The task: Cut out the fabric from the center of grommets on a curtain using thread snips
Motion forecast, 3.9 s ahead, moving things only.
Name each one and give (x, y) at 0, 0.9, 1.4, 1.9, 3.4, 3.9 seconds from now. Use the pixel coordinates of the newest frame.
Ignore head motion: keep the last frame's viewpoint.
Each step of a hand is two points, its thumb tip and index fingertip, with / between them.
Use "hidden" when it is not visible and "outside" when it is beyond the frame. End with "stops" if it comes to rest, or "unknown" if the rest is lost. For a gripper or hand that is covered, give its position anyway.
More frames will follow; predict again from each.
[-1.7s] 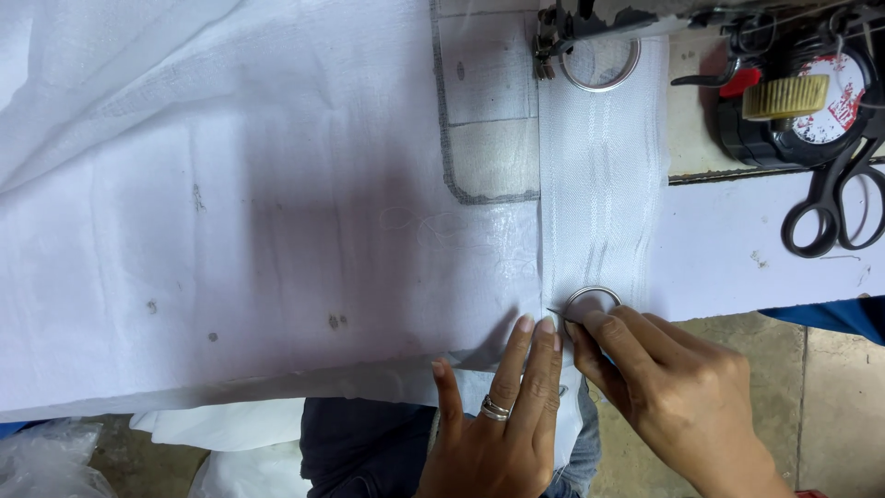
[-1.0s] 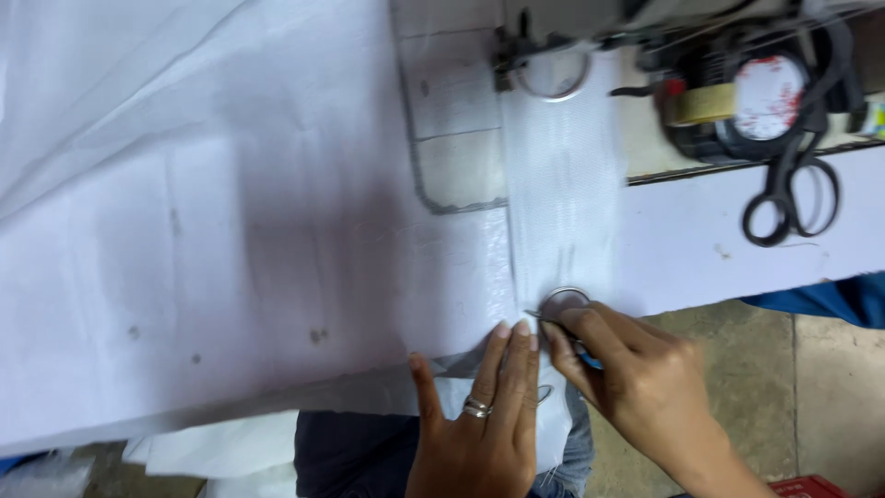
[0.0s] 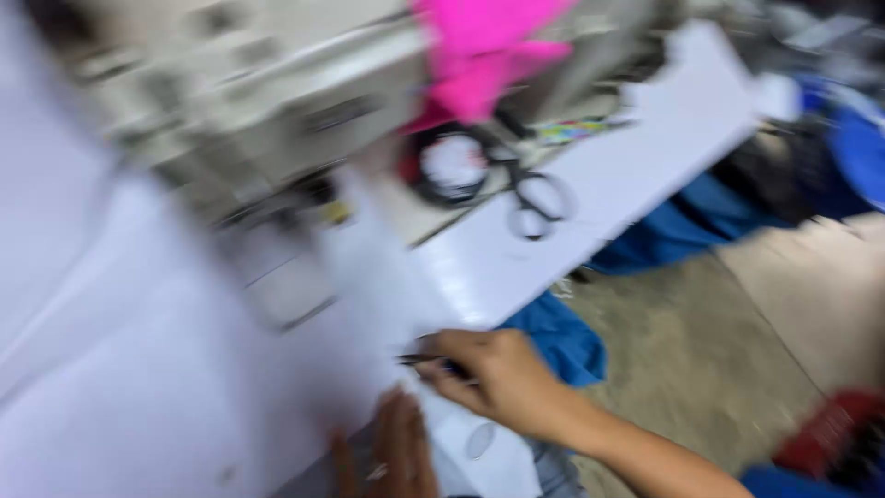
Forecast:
sheer white curtain with metal grommets: (166, 318) (176, 325) (179, 323) (180, 329) (158, 343) (156, 338)
blue thread snips: (445, 365) (441, 382) (423, 378) (460, 357) (486, 426) (493, 431)
left hand: (413, 456)/(415, 408) (425, 427)/(417, 406) (422, 428)/(414, 408) (420, 431)/(414, 409) (275, 488)/(199, 448) (73, 473)/(10, 425)
right hand: (421, 371)/(419, 362) (426, 383)/(419, 366) (430, 384)/(441, 376) (431, 363)/(439, 363) (464, 447)/(483, 445) (464, 453)/(496, 450)

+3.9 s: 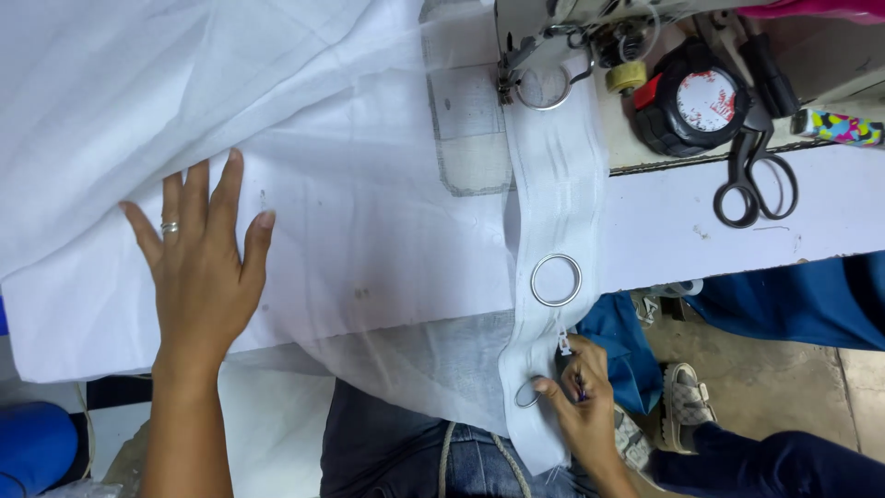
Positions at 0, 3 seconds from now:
sheer white curtain with metal grommets: (346, 145) (309, 118)
left hand: (266, 217)/(234, 159) (513, 19)/outside

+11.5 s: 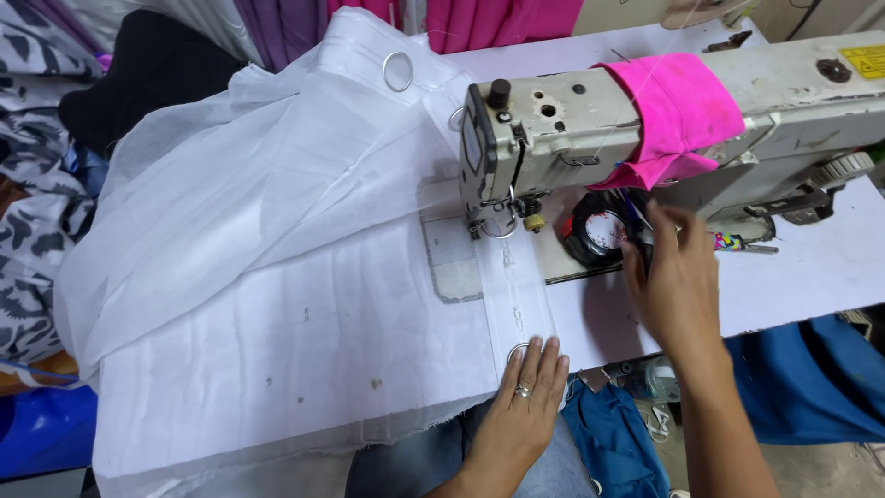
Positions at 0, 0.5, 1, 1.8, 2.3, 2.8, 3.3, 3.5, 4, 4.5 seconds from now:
sheer white curtain with metal grommets: (339, 249) (339, 248) (347, 245) (350, 242) (354, 242) (351, 241) (349, 247) (347, 249) (356, 246) (358, 247)
blue thread snips: (636, 217) (573, 186) stops
left hand: (553, 395)/(568, 355) (550, 408)/(561, 382) (570, 439)/(555, 368) (526, 418)/(545, 406) (525, 417)/(545, 408) (512, 476)/(517, 479) (506, 428)/(517, 425) (509, 439)/(518, 427) (532, 425)/(531, 412) (531, 430)/(524, 440)
right hand: (630, 251)/(642, 211) (573, 386)/(555, 362) (572, 403)/(561, 403) (604, 438)/(588, 404) (575, 446)/(563, 457) (578, 444)/(572, 460) (575, 442)/(575, 460) (574, 441)/(573, 459) (572, 444)/(574, 463) (608, 421)/(596, 418)

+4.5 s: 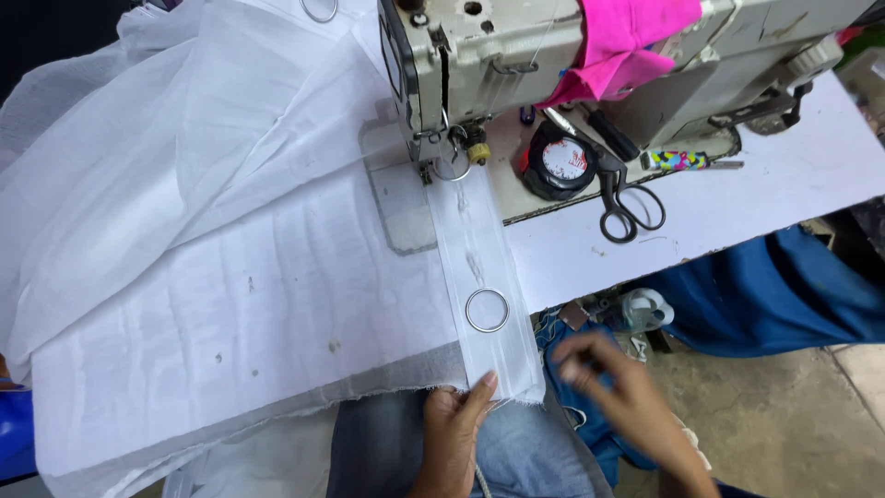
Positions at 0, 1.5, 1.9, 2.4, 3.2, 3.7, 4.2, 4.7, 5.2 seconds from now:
sheer white curtain with metal grommets: (290, 205) (304, 212) (308, 213) (311, 214) (310, 215) (307, 212) (314, 210) stops
blue thread snips: (527, 115) (572, 411) (570, 412) (565, 412) (564, 411) (572, 397) (568, 399) (574, 399) (571, 439)
left hand: (495, 375)/(488, 386) (536, 391)/(536, 376) (536, 396)/(534, 421) (533, 398)/(505, 438) (530, 399)/(536, 394) (542, 401)/(547, 396) (527, 388)/(537, 377) (513, 360)/(516, 362) (524, 364)/(529, 364)
right hand: (570, 357)/(559, 356) (565, 416)/(551, 411) (551, 415)/(563, 414) (546, 413)/(567, 416) (540, 410)/(567, 425) (536, 408)/(544, 392) (538, 392)/(539, 393) (541, 392)/(543, 394) (574, 410)/(551, 432)

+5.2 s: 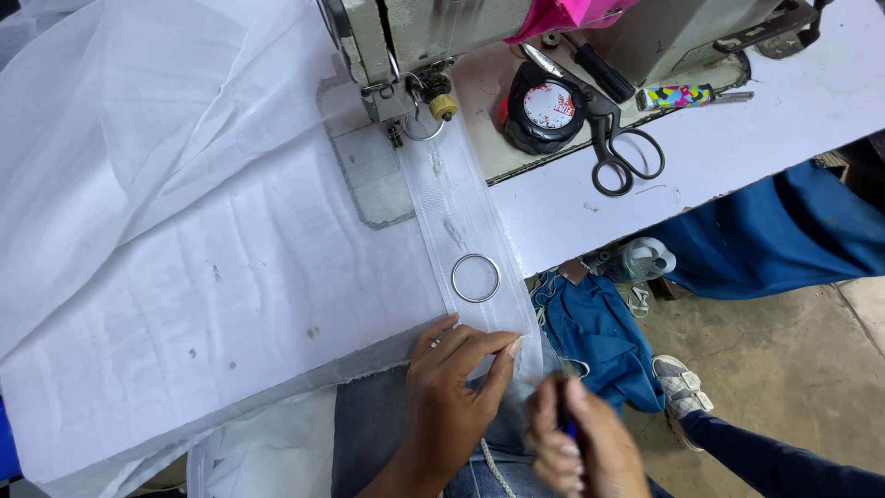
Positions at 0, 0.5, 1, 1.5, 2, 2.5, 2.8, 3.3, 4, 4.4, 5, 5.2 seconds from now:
blue thread snips: (567, 415) (533, 389) (534, 384) (534, 381) (600, 355) (562, 366) (569, 355) (574, 356) (567, 349) (560, 333) (576, 360) (594, 412)
left hand: (513, 340)/(518, 340) (512, 347)/(515, 336) (509, 350)/(515, 339) (511, 351)/(515, 343) (505, 353)/(508, 345) (499, 338)/(500, 340) (508, 322)/(512, 323) (517, 326)/(522, 326) stops
right hand: (569, 383)/(546, 407) (541, 356)/(527, 395) (540, 351)/(526, 388) (538, 351)/(527, 388) (577, 358)/(571, 348) (526, 358)/(540, 373) (535, 358)/(540, 355) (552, 362)/(583, 381) (540, 352)/(572, 373) (527, 345)/(581, 348) (544, 380)/(595, 381) (575, 454)/(580, 437)

